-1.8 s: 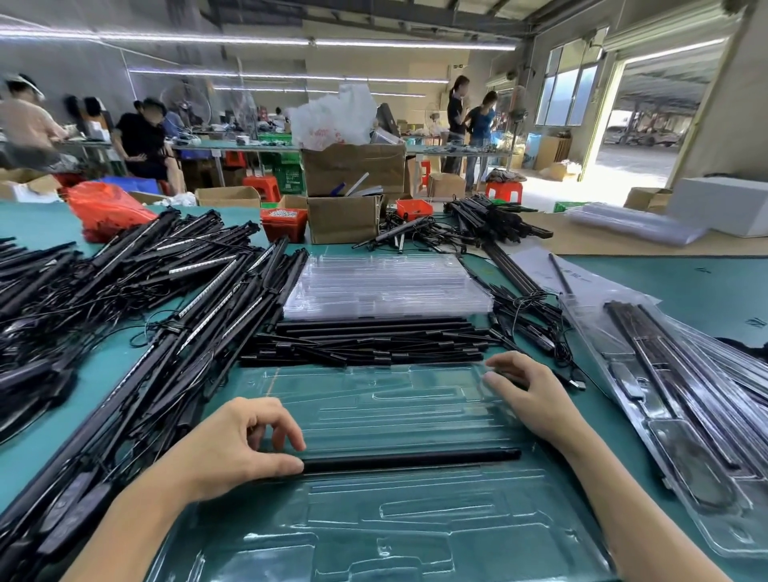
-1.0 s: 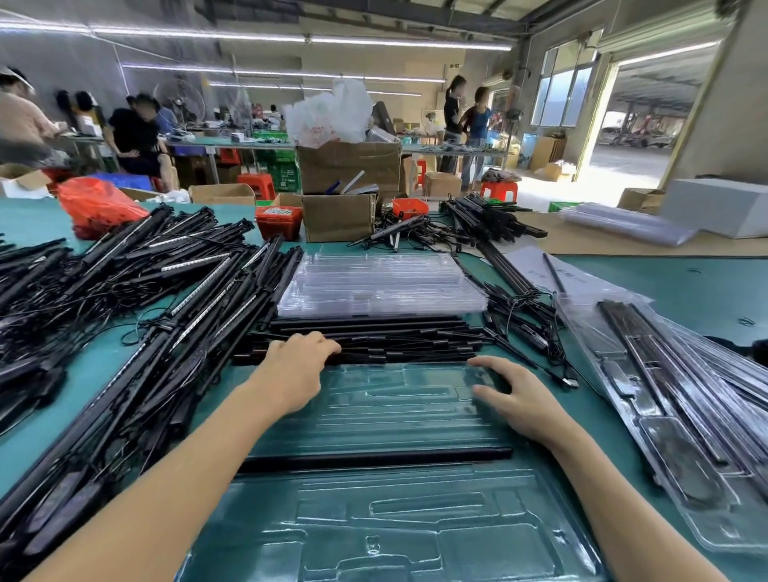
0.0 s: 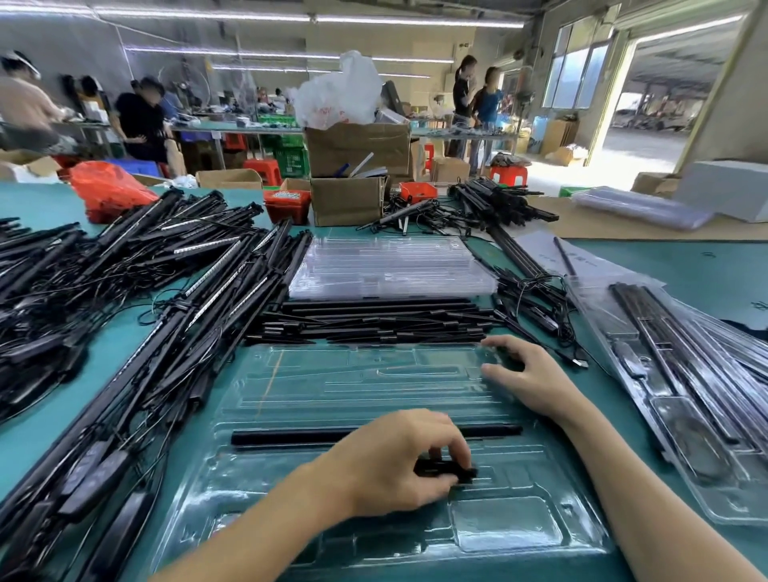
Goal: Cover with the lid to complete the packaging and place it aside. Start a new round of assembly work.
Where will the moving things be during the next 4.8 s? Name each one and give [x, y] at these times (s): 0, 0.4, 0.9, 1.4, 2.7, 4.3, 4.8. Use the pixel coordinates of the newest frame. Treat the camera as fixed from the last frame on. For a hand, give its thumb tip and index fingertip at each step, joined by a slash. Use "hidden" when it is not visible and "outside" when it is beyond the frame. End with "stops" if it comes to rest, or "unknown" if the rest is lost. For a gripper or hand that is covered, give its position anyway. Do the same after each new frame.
short black pointed stakes: [434, 469] [448, 476] [445, 483] stops
black folding LED lamp with cord: hidden hidden hidden hidden [223, 316] [259, 277] [321, 328]
left hand: [457, 477]/[468, 464] [453, 477]/[486, 472] [383, 390]/[389, 378] [333, 381]/[329, 355] [229, 332]/[222, 318] [304, 279]/[280, 272] [306, 324]/[309, 313]
right hand: [481, 369]/[479, 345] [483, 369]/[479, 347] [486, 374]/[486, 350] [471, 359]/[475, 347] [466, 364]/[479, 376] [435, 298]/[431, 310] [358, 287]/[352, 299]

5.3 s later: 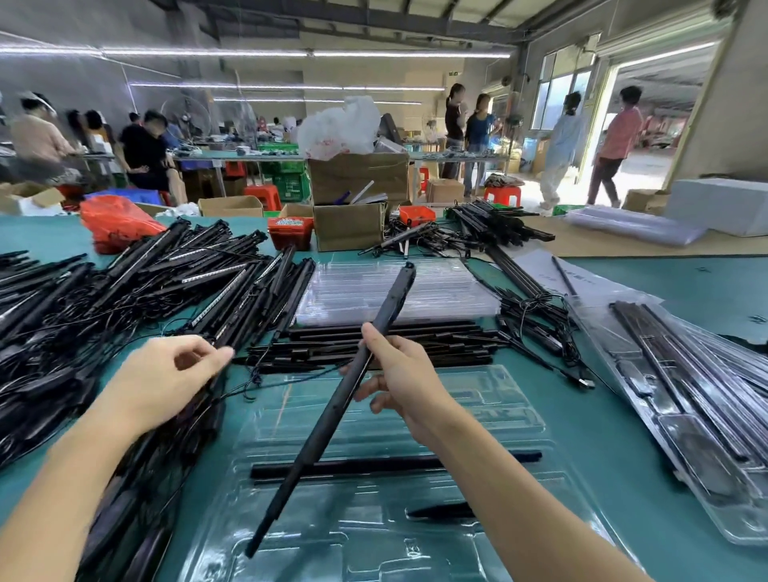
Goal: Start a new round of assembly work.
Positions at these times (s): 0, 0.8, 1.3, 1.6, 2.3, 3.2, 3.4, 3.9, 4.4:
black folding LED lamp with cord: [342, 396] [262, 398] [248, 394] [243, 400] [224, 420] stops
black folding LED lamp with cord: hidden [183, 338] [297, 387] [302, 402] [328, 428] [357, 408] [377, 400] [331, 408] [376, 392]
left hand: [229, 353]/[220, 369] [237, 289]/[217, 303] [372, 332]/[359, 338] [344, 312]/[319, 326] [314, 356]/[281, 428] [337, 306]/[344, 338] [378, 364]/[368, 346] [367, 317]/[343, 355] [335, 292]/[356, 347]
right hand: [360, 325]/[357, 347] [265, 386]/[275, 359] [298, 419]/[294, 394] [313, 400]/[291, 383] [314, 351]/[297, 366] [336, 323]/[314, 336] [344, 314]/[327, 324] [352, 307]/[354, 316] [150, 541]/[140, 515]

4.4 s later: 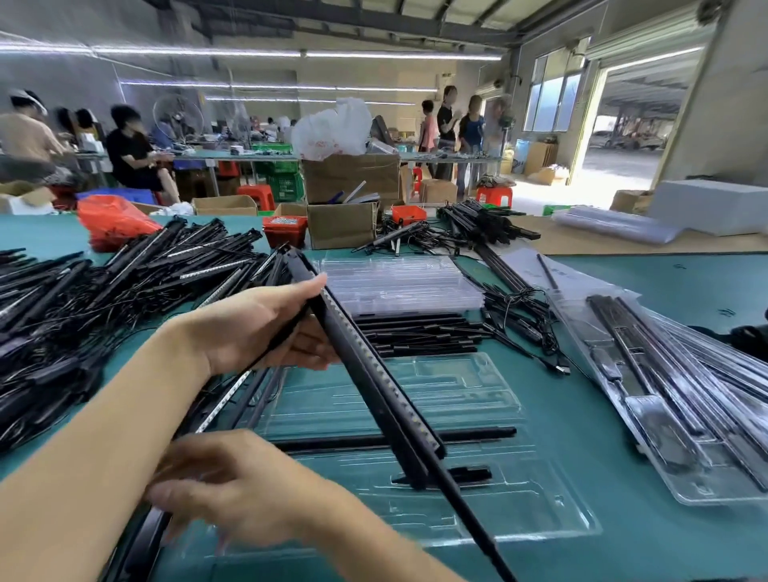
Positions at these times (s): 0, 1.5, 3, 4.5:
black folding LED lamp with cord: [366, 372] [324, 393] [329, 310] [370, 326]
left hand: [328, 282]/[347, 331] [302, 320]/[298, 354] [274, 296]/[292, 309] [280, 323]/[293, 337]
right hand: [163, 499]/[153, 479] [355, 297]/[334, 296] [462, 286]/[445, 255] [554, 210]/[557, 171]

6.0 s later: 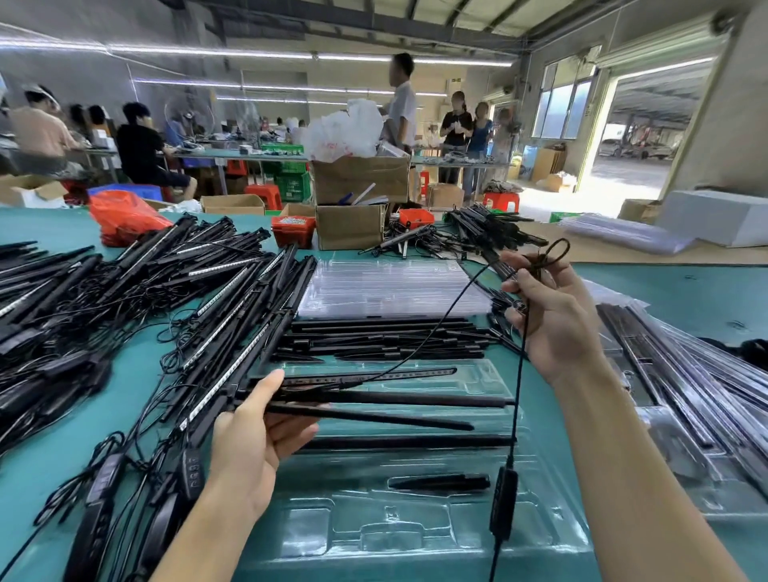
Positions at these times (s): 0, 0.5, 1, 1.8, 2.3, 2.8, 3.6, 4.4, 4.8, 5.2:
black folding LED lamp with cord: [366, 396] [376, 443] [378, 462] [379, 464] [380, 464] [381, 461] [379, 463] [378, 462] [379, 463] [382, 467]
left hand: [288, 376]/[300, 390] [290, 404]/[277, 411] [297, 426]/[294, 424] [342, 476]/[330, 476] [318, 437]/[310, 439] [319, 434]/[311, 385] [345, 436]/[343, 391] [320, 414]/[322, 386] [339, 468]/[329, 451] [338, 488]/[336, 487]
right hand: [516, 274]/[523, 257] [506, 289]/[515, 275] [501, 308]/[509, 293] [478, 359]/[486, 348] [483, 360]/[489, 351] [492, 357]/[497, 346] [488, 358]/[494, 346] [484, 360]/[489, 348] [489, 352]/[493, 341] [492, 329]/[497, 318]

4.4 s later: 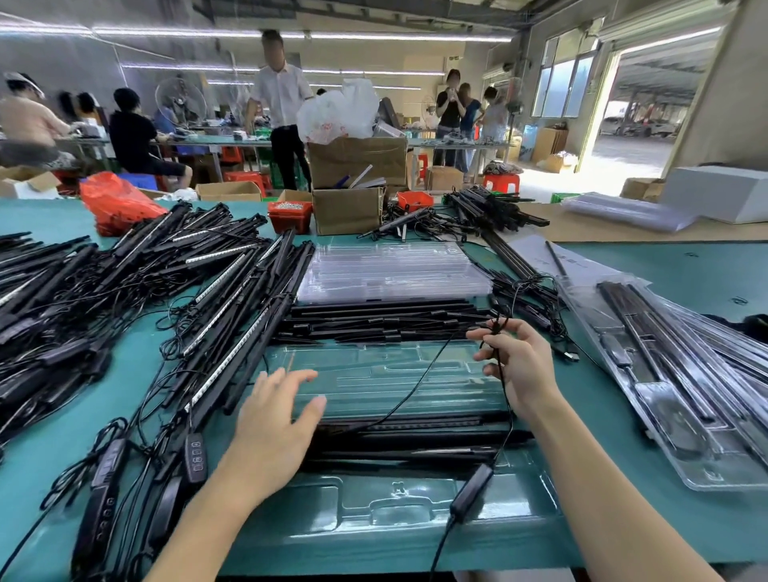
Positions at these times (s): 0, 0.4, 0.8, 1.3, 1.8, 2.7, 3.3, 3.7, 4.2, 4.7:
left hand: [322, 395]/[323, 368] [341, 446]/[332, 430] [342, 466]/[339, 465] [324, 401]/[318, 369] [384, 398]/[375, 415] [368, 401]/[360, 386] [408, 370]/[401, 384] [394, 333]/[399, 330] [388, 345]/[381, 346] [382, 341]/[386, 326]
right hand: [485, 340]/[490, 327] [490, 331]/[494, 320] [492, 308]/[497, 296] [488, 322]/[488, 313] [478, 244]/[470, 238] [480, 296]/[491, 281] [437, 328]/[442, 315] [412, 351]/[418, 326] [402, 356]/[409, 324] [402, 366]/[398, 340]

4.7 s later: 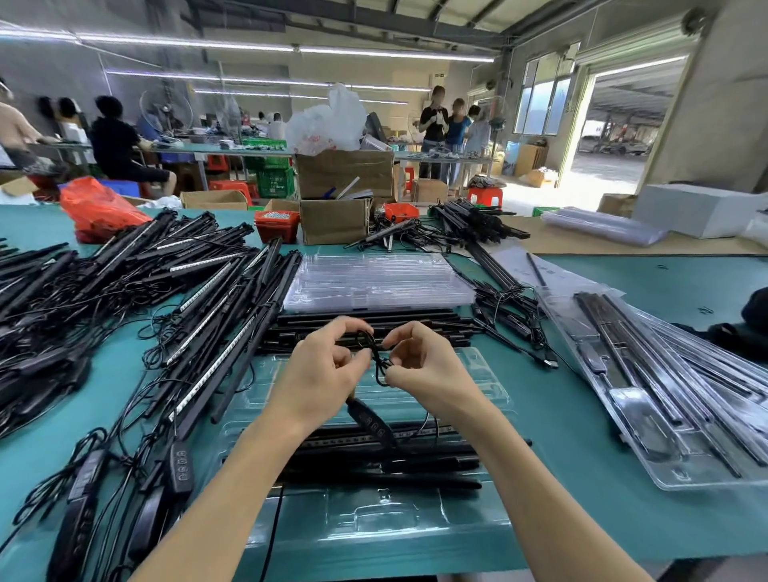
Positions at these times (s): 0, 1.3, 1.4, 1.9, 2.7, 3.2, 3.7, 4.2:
left hand: [367, 350]/[371, 335] [368, 346]/[363, 346] [371, 349]/[367, 346] [383, 413]/[368, 382] [397, 506]/[390, 494] [393, 516]/[394, 494] [391, 505]/[412, 409] [392, 432]/[377, 381]
right hand: [387, 375]/[383, 349] [397, 366]/[408, 367] [401, 365]/[398, 372] [390, 385]/[387, 376] [427, 354]/[425, 344] [453, 352]/[454, 343] [464, 339]/[466, 343] [478, 340]/[474, 344]

